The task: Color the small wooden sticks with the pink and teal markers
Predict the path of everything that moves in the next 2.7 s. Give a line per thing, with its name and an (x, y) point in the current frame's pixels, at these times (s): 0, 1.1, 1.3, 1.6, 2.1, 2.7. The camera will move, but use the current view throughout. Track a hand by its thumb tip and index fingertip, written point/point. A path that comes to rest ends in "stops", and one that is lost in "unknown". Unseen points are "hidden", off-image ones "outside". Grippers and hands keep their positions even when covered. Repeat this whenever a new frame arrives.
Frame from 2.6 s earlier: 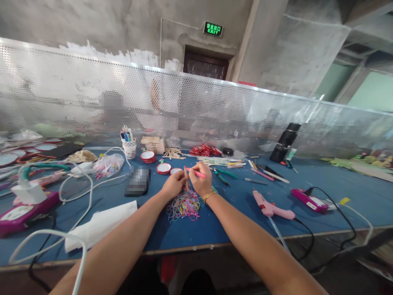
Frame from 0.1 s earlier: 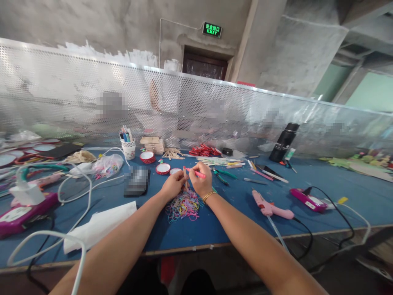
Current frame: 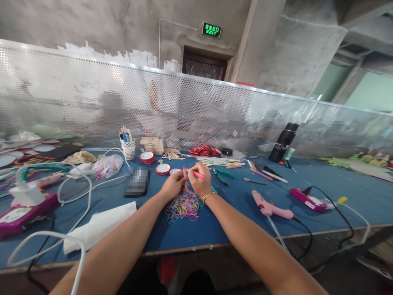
pink marker: (196, 174) (195, 172) (196, 171) stops
right hand: (191, 169)/(193, 174) (191, 168)/(192, 173) (191, 167)/(192, 171) (193, 162)/(192, 161) (193, 164)/(191, 160) (192, 166)/(194, 170)

